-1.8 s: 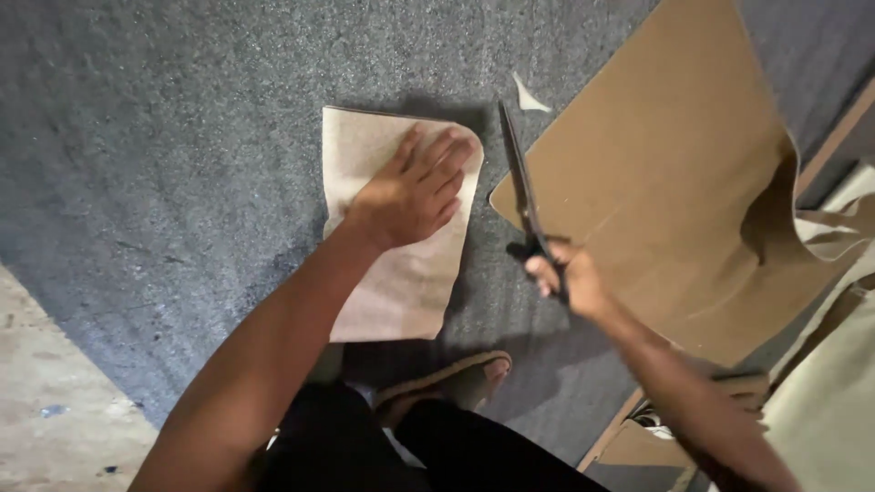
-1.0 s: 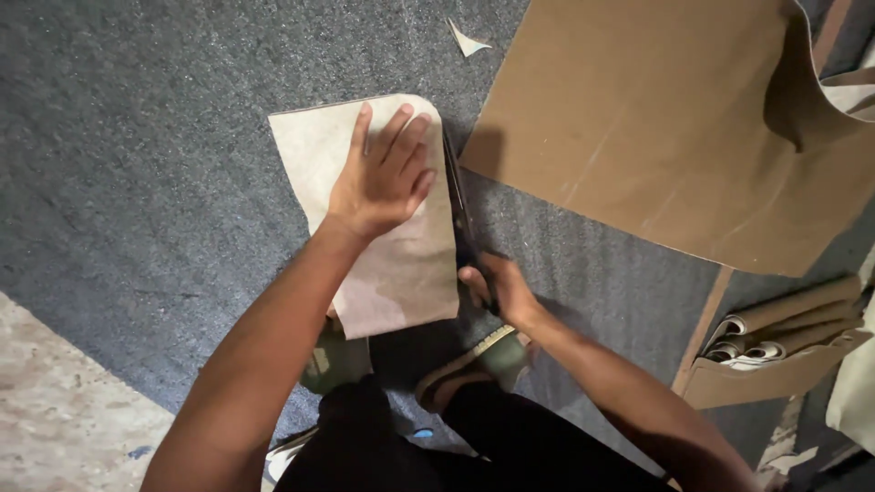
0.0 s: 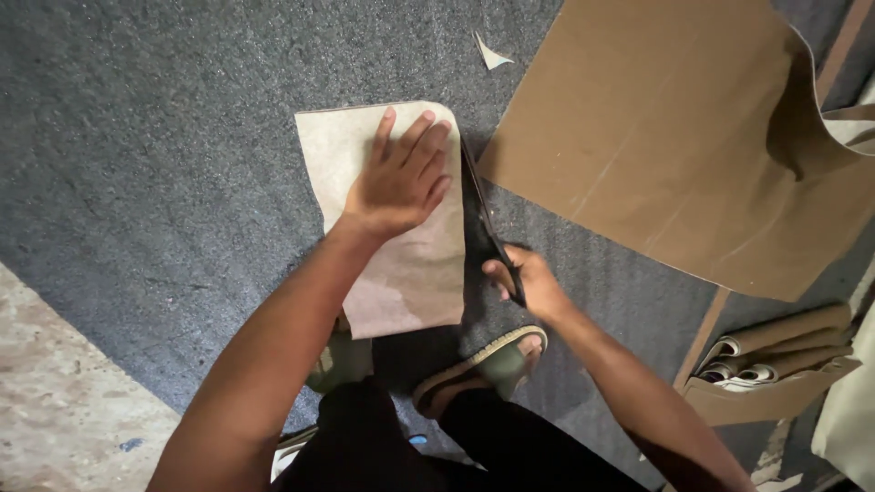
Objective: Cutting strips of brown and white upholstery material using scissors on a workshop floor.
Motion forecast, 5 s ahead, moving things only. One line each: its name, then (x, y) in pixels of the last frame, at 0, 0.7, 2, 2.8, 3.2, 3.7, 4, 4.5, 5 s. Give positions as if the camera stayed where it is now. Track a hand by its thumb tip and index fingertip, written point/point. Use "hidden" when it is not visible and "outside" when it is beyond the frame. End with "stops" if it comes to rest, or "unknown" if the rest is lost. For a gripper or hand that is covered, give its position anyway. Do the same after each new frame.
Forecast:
black-handled scissors: (488, 225) (497, 217) (589, 314) (609, 341) stops
white fabric with rounded corner: (396, 225) (392, 227) (431, 238) (417, 262) (453, 182) (458, 154) (410, 140) (268, 264) (268, 264)
long brown upholstery sheet: (677, 144) (677, 144) (677, 144) (677, 144) (677, 144) (677, 144) (684, 180) (674, 200) (640, 141)
left hand: (448, 182)/(441, 151) (444, 184)/(435, 156) (483, 67)/(491, 60) (368, 144)/(373, 114) (360, 30)/(350, 5) (411, 231)/(424, 214) (335, 193)/(340, 179) (328, 152)/(285, 106) (277, 55)/outside
right hand: (485, 263)/(499, 279) (501, 258)/(511, 267) (580, 346)/(598, 332) (485, 336)/(492, 310) (485, 333)/(492, 305) (498, 313)/(506, 286) (558, 245)/(581, 220) (467, 256)/(465, 242) (591, 314)/(614, 296)

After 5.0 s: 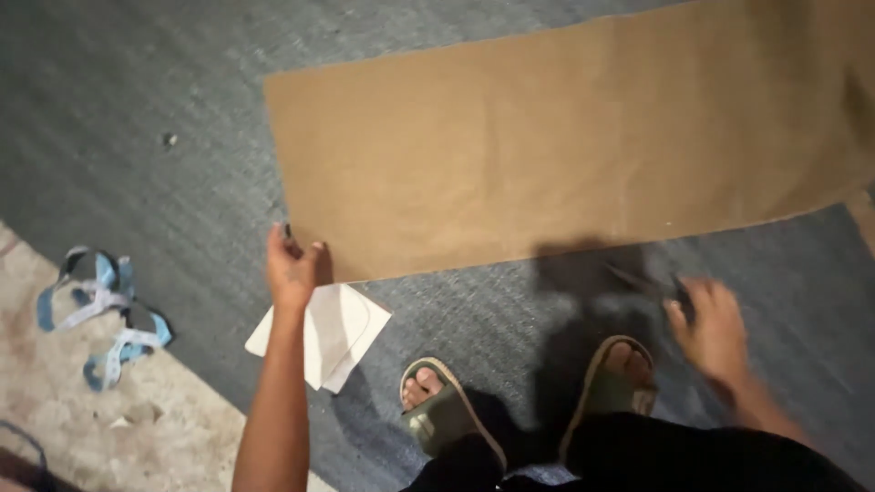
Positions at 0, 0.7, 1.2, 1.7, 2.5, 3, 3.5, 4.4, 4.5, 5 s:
black-handled scissors: (654, 288) (676, 307) (682, 357) (458, 377) (391, 346) (382, 337) (379, 335) (377, 325) (373, 310) (370, 282)
long brown upholstery sheet: (561, 144) (483, 148) (483, 148) (483, 148) (421, 217) (421, 217) (426, 212) (428, 195) (431, 192) (434, 172)
left hand: (316, 243)/(282, 221) (330, 264)/(304, 245) (454, 239)/(445, 211) (395, 339)/(398, 328) (380, 292)/(385, 309) (386, 298)/(386, 320) (385, 299)/(385, 322) (366, 292)/(372, 311) stops
right hand: (667, 309)/(680, 278) (702, 354)/(717, 333) (735, 443)/(743, 432) (474, 424)/(485, 416) (401, 399)/(406, 403) (382, 387)/(392, 399) (379, 386)/(390, 395) (380, 379)/(391, 394) (379, 361)/(390, 377) (380, 336)/(393, 351)

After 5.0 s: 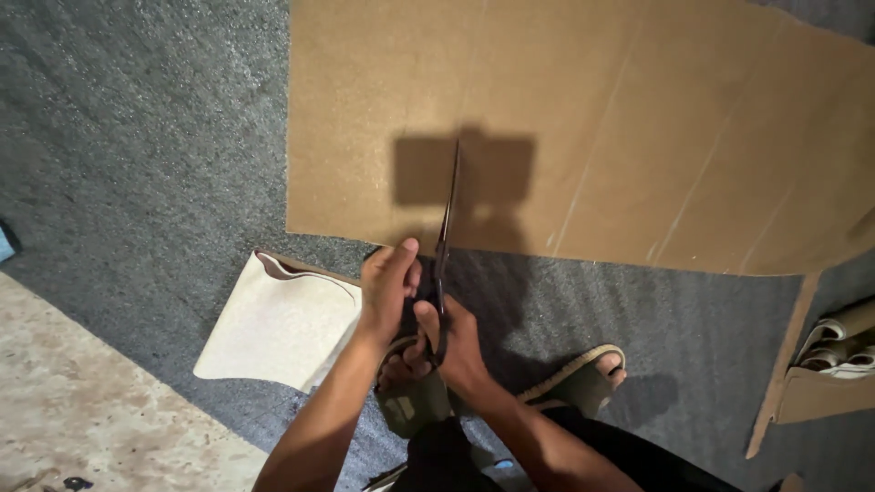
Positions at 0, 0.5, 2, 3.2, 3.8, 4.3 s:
black-handled scissors: (443, 246) (453, 196) (469, 68) (511, 323) (518, 277) (519, 276)
long brown upholstery sheet: (567, 134) (576, 123) (634, 127) (710, 169) stops
left hand: (410, 242)/(409, 275) (410, 239)/(407, 276) (406, 245)/(407, 276) (535, 173)/(519, 118) (522, 156)/(513, 117) (521, 154)/(512, 118)
right hand: (419, 302)/(422, 317) (429, 251)/(426, 272) (445, 110)/(446, 152) (495, 361)/(494, 372) (503, 320)/(498, 329) (503, 319)/(499, 328)

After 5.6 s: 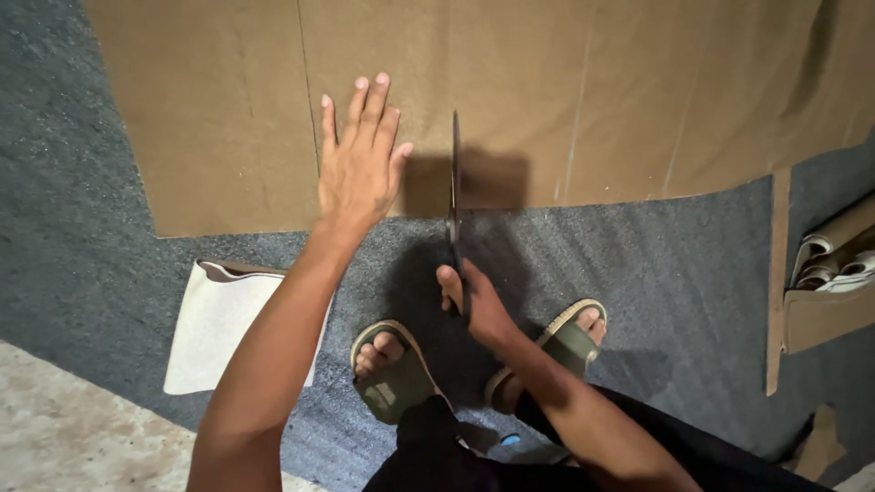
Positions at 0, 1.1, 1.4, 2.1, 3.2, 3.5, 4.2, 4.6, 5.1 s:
black-handled scissors: (455, 221) (441, 115) (431, 112) (419, 41) (568, 207) (679, 253) stops
brown and white rectangular strip: (219, 116) (219, 116) (219, 116) (219, 116) (219, 116) (219, 116) (219, 116) (216, 98) (215, 122)
brown and white rectangular strip: hidden hidden hidden (372, 75) (372, 75) (372, 75) (372, 75) (372, 75) (380, 106)
left hand: (409, 147)/(391, 109) (404, 149)/(389, 114) (403, 149)/(388, 112) (399, 146)/(386, 108) (437, 147)/(417, 106) (402, 237)/(386, 195) (340, 196)/(323, 173) (201, 210)/(123, 175) (236, 244)/(143, 224)
right hand: (442, 269)/(443, 283) (443, 177)/(441, 204) (435, 166)/(439, 193) (437, 89)/(438, 129) (510, 225)/(536, 202) (495, 219)/(513, 184) (446, 223)/(454, 191) (449, 230)/(456, 201) (438, 223)/(457, 222)

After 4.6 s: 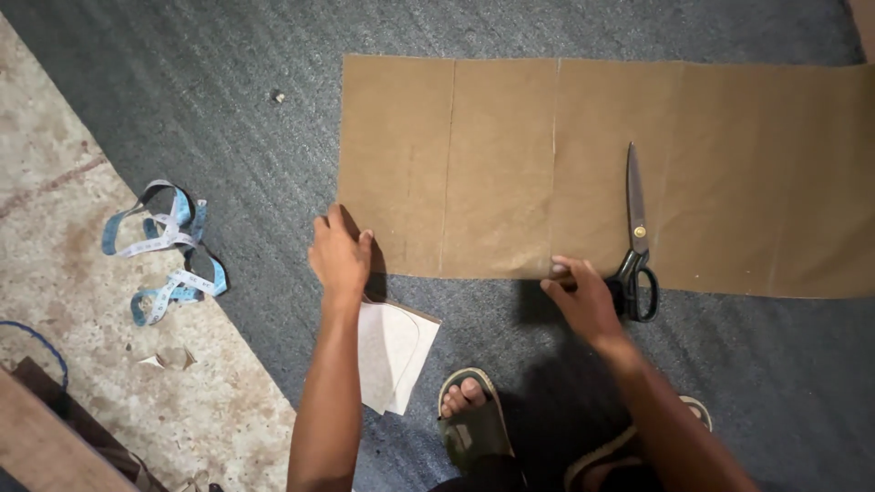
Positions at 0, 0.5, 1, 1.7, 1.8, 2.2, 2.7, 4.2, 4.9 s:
brown and white rectangular strip: (395, 165) (390, 177) (350, 173) (308, 127) (321, 128) (435, 241) (416, 323) stops
brown and white rectangular strip: (500, 168) (499, 177) (556, 201) (562, 202) (558, 205) (553, 221) (539, 219) (442, 250) (435, 245)
left hand: (369, 235)/(336, 208) (384, 261)/(337, 236) (258, 212)/(269, 184) (418, 155)/(412, 148) (428, 173)/(424, 166) (493, 353)/(493, 333) (563, 177)/(535, 130) (401, 208)/(405, 204) (363, 201)/(354, 189)
right hand: (546, 283)/(556, 260) (535, 273)/(552, 274) (649, 260)/(659, 245) (632, 270)/(638, 273) (631, 277)/(635, 272) (628, 297)/(627, 289) (537, 328)/(537, 319) (462, 326)/(459, 292) (478, 311)/(479, 282)

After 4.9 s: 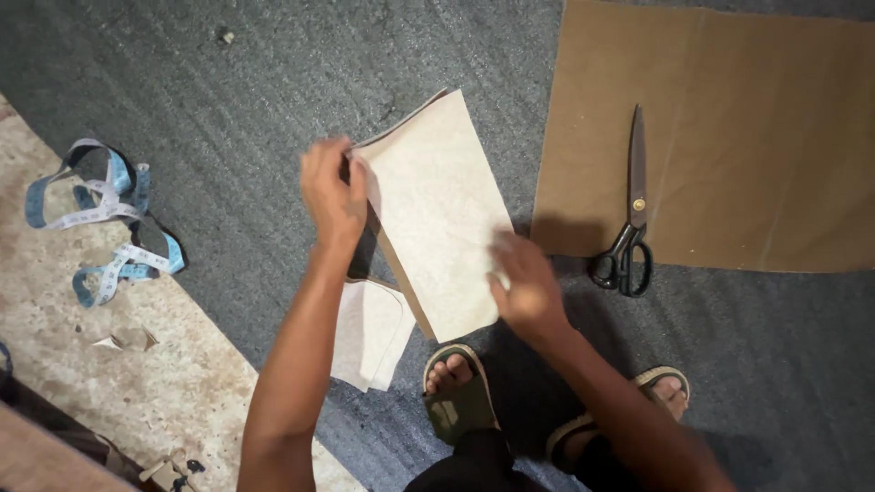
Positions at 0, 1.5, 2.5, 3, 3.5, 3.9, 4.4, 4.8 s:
brown and white rectangular strip: (440, 212) (442, 225) (449, 214) (446, 219) (443, 230) (464, 294) (468, 300) (473, 295)
left hand: (363, 162)/(352, 148) (397, 130)/(388, 130) (425, 108)/(414, 101) (426, 117)/(408, 105) (450, 151)/(440, 127) (498, 252)/(487, 218) (503, 245)/(493, 208) (507, 242)/(498, 222)
right hand: (488, 284)/(490, 254) (511, 287)/(508, 286) (516, 287)/(512, 283) (508, 291)/(517, 291) (505, 303)/(525, 291) (513, 385)/(519, 375) (514, 374)/(536, 388) (626, 323)/(642, 309)

